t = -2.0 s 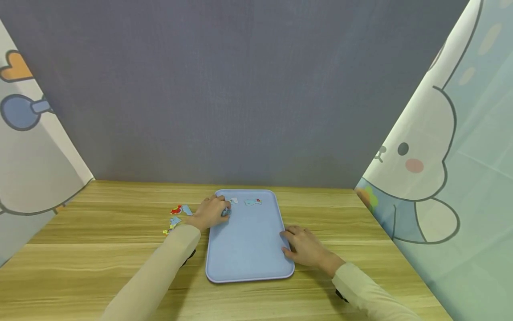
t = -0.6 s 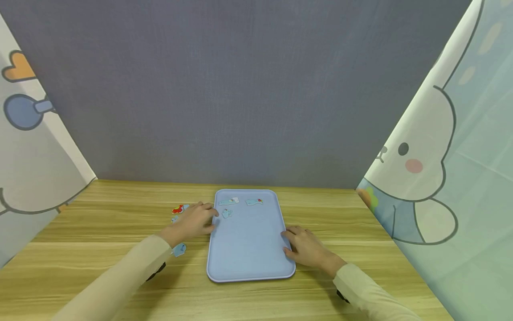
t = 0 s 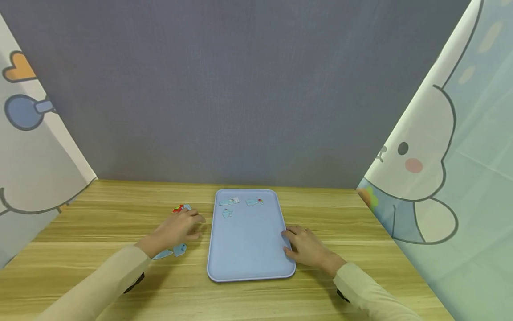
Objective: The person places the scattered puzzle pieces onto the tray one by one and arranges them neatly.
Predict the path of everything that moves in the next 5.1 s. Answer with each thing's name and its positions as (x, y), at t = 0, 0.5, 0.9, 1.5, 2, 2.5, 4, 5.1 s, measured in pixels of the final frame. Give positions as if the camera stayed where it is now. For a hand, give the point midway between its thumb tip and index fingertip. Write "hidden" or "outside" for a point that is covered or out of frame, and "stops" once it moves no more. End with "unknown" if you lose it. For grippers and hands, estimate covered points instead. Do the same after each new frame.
oblong blue puzzle piece with dark mark: (180, 249) (180, 249) (180, 249) (180, 246) (180, 246) (180, 246) (189, 241) (223, 231)
left hand: (199, 234) (190, 240) (185, 245) (180, 250) (178, 251) (179, 252) (187, 246) (223, 237)

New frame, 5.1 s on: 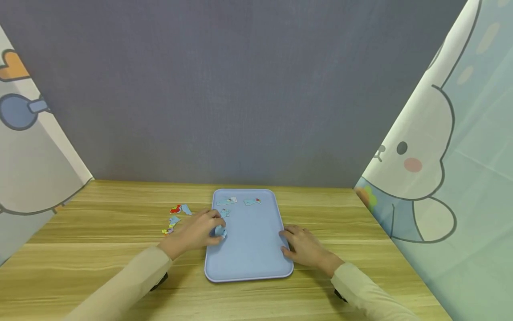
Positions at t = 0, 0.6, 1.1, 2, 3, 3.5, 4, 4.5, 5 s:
oblong blue puzzle piece with dark mark: (220, 232) (235, 224) (243, 215) (250, 212) stops
left hand: (220, 237) (235, 230) (244, 222) (251, 218) (253, 220) (253, 219) (254, 218) (254, 215) (243, 222)

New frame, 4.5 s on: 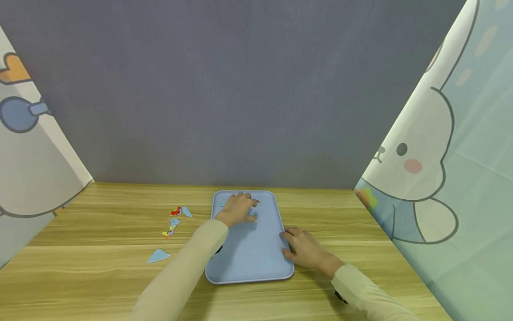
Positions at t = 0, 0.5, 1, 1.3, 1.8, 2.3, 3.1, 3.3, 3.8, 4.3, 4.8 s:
left hand: (255, 217) (244, 224) (235, 233) (228, 239) (217, 247) (203, 248) (174, 256) (169, 257) (157, 262) stops

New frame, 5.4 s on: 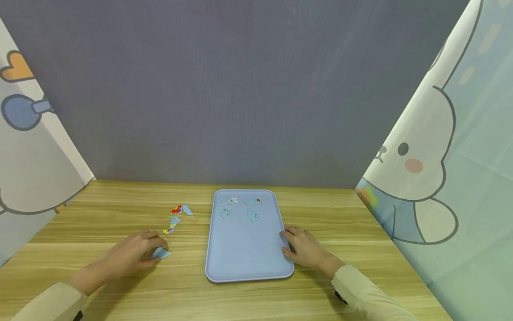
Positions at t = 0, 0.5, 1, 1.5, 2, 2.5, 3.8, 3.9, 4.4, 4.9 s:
triangular light blue puzzle piece: (160, 254) (169, 249) (182, 244) (196, 237) (208, 230) (220, 227) stops
left hand: (156, 260) (164, 254) (177, 249) (193, 243) (206, 234) (217, 232) (222, 232) (222, 232) (220, 232) (214, 228)

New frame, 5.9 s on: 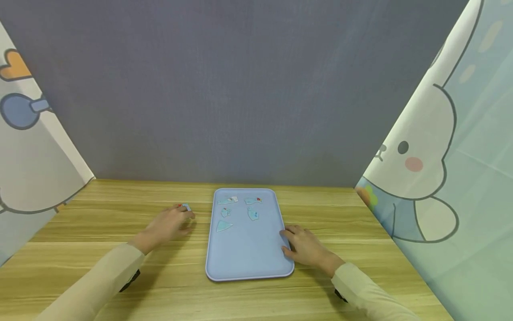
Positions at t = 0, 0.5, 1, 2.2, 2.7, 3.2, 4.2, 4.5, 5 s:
blue puzzle piece with yellow figure: (173, 223) (173, 223) (175, 221) (175, 222) (177, 223) (177, 224) (180, 223) (184, 224) (198, 226)
left hand: (187, 228) (176, 224) (173, 226) (173, 228) (173, 229) (173, 229) (177, 227) (182, 227) (195, 230)

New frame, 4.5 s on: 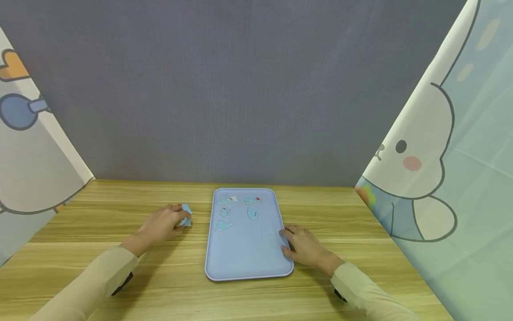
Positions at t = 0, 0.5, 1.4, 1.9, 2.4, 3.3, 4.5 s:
blue puzzle piece with yellow figure: (184, 224) (197, 226) (226, 231) (240, 231) (251, 229) (260, 224) (261, 224)
left hand: (181, 227) (195, 230) (223, 235) (239, 235) (250, 233) (261, 228) (262, 229)

